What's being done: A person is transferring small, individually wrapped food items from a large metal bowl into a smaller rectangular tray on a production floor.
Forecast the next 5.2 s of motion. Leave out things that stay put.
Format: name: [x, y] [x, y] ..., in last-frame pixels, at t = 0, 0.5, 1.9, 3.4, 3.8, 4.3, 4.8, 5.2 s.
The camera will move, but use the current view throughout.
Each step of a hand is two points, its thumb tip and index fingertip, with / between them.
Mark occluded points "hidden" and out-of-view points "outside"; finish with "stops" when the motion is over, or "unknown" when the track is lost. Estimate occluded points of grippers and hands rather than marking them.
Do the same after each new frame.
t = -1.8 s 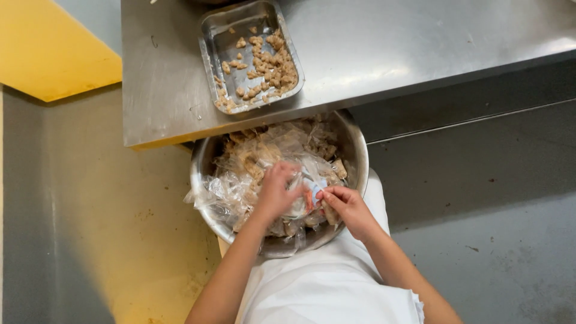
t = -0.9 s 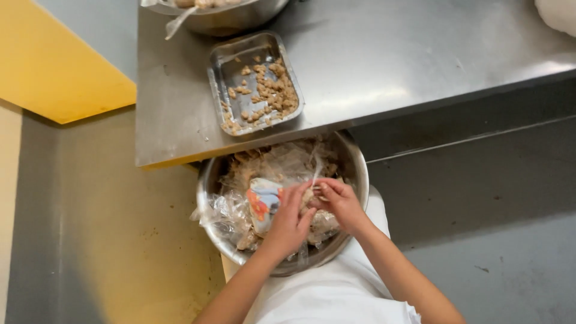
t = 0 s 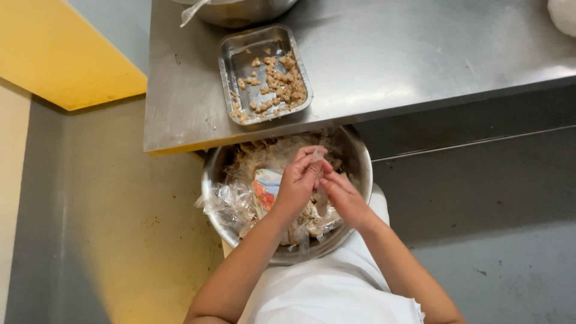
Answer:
plastic-wrapped sausage: [319, 184] [307, 199] [324, 178] [313, 209] [308, 207] [308, 203] [300, 204] [300, 207]
white cloth with blue and orange print: [266, 191] [266, 191] [266, 191] [266, 191] [266, 191] [266, 191] [297, 206] [294, 208]
left hand: [319, 157]/[329, 172] [272, 156]/[268, 161] [207, 112]/[207, 112] [308, 205]/[307, 202] [306, 201]/[307, 199] [306, 199]/[306, 196] [297, 192]/[301, 193] [279, 180]/[286, 190]
right hand: [321, 178]/[313, 175] [311, 205]/[309, 213] [322, 175]/[321, 174] [317, 203]/[318, 194] [310, 201]/[310, 198] [307, 203]/[302, 204] [300, 202]/[296, 203] [302, 203]/[299, 208]

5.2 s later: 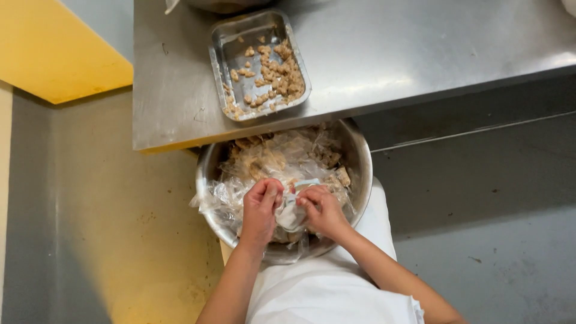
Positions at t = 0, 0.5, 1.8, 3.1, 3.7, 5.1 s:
plastic-wrapped sausage: [298, 205] [244, 35] hidden hidden hidden hidden
left hand: [275, 179]/[282, 189] [255, 74]/[236, 34] [211, 133]/[191, 113] [194, 119]/[193, 119] [292, 181]/[294, 192] [313, 189]/[313, 187]
right hand: [299, 200]/[297, 205] [319, 136]/[330, 127] [314, 199]/[310, 204] [321, 184]/[317, 192] [312, 189]/[310, 187] [316, 200]/[312, 201]

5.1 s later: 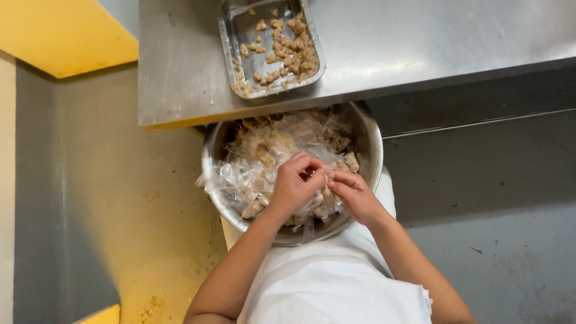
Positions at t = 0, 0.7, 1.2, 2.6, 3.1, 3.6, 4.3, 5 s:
plastic-wrapped sausage: [327, 183] [319, 201] [326, 174] hidden hidden hidden hidden hidden
plastic-wrapped sausage: hidden hidden hidden [308, 163] [330, 170] [320, 163] [329, 176] [315, 154]
left hand: [324, 171]/[324, 168] [306, 178]/[309, 180] [328, 181]/[335, 171] [301, 133]/[310, 152] [210, 119]/[205, 106] [314, 152]/[325, 151] [249, 110]/[255, 110] [323, 171]/[329, 176]
right hand: [326, 182]/[321, 183] [316, 196]/[315, 201] [355, 157]/[351, 148] [314, 162]/[307, 170] [335, 165]/[329, 169] [329, 147]/[326, 145] [336, 154]/[331, 161] [332, 144]/[328, 146]

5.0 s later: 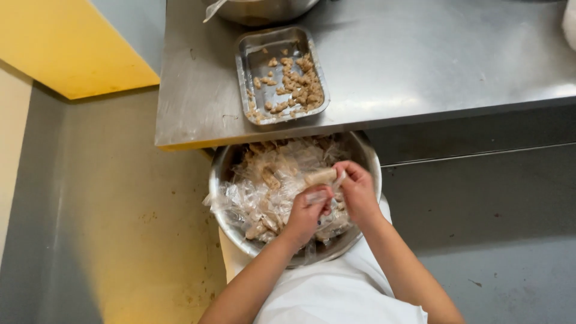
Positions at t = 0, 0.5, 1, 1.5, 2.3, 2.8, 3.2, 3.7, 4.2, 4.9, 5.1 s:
plastic-wrapped sausage: [321, 176] [327, 190] [328, 194] [324, 206] [331, 212] [325, 185] hidden hidden hidden hidden hidden
plastic-wrapped sausage: hidden hidden hidden hidden hidden hidden hidden [323, 167] [324, 178] [330, 198] [340, 190]
white cloth with blue and orange print: [316, 213] [316, 213] [320, 204] [323, 196] [322, 215] [317, 215] stops
left hand: [328, 192]/[334, 197] [325, 188]/[326, 184] [324, 195]/[322, 197] [322, 207]/[325, 202] [330, 192]/[332, 197] [333, 193]/[322, 165] [308, 97]/[307, 59] [328, 183]/[324, 172] [327, 176]/[333, 172] [234, 133]/[227, 112] [232, 141]/[230, 128]
right hand: [337, 168]/[333, 170] [329, 190]/[329, 183] [330, 192]/[328, 186] [323, 209]/[327, 203] [329, 205]/[324, 205] [337, 169]/[327, 163] [335, 132]/[336, 134] [339, 189]/[336, 188] [324, 184]/[316, 190] [331, 198]/[327, 203] [338, 185]/[337, 185]

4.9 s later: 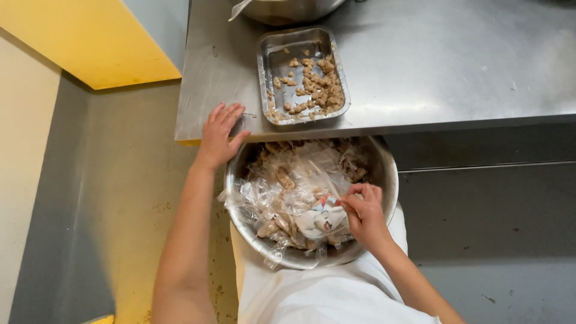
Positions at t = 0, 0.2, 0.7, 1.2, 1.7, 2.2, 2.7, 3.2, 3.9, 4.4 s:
plastic-wrapped sausage: [341, 202] [351, 194] [354, 185] [350, 207] [342, 213] [332, 204] [409, 199] [352, 191] [325, 182] [330, 134]
left hand: [248, 132]/[242, 110] [246, 139]/[245, 126] [347, 190]/[341, 196] [237, 111]/[241, 113] [335, 182]/[339, 181] [328, 208]/[328, 202] [297, 121]/[296, 119] [326, 189]/[321, 158] [263, 130]/[271, 107] [269, 122]/[308, 96]
right hand: [342, 201]/[338, 207] [350, 189]/[349, 189] [355, 176]/[348, 180] [361, 184]/[354, 192] [343, 190]/[332, 194] [330, 203]/[332, 208] [411, 199]/[402, 212] [349, 190]/[350, 194] [333, 173]/[333, 171] [341, 119]/[340, 121]

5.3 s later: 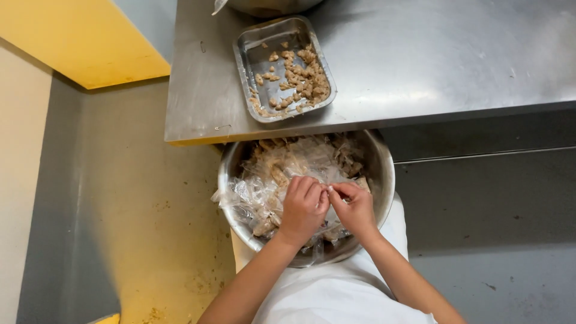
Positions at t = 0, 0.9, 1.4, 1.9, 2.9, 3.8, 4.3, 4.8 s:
plastic-wrapped sausage: [328, 191] [340, 225] [330, 218] [327, 192] hidden hidden hidden hidden
plastic-wrapped sausage: hidden hidden hidden hidden [347, 179] [322, 208] [331, 186] [326, 190]
white cloth with blue and orange print: [320, 216] [320, 216] [333, 231] [293, 207] stops
left hand: [324, 190]/[325, 190] [324, 187]/[325, 184] [329, 206]/[331, 212] [332, 207]/[331, 182] [356, 176]/[357, 177] [240, 137]/[232, 128] [264, 143]/[268, 141] [302, 168]/[310, 156]
right hand: [329, 190]/[328, 187] [339, 206]/[332, 207] [330, 215]/[327, 214] [341, 168]/[332, 162] [343, 192]/[336, 181] [324, 200]/[324, 206] [340, 171]/[339, 169] [336, 174]/[333, 172]

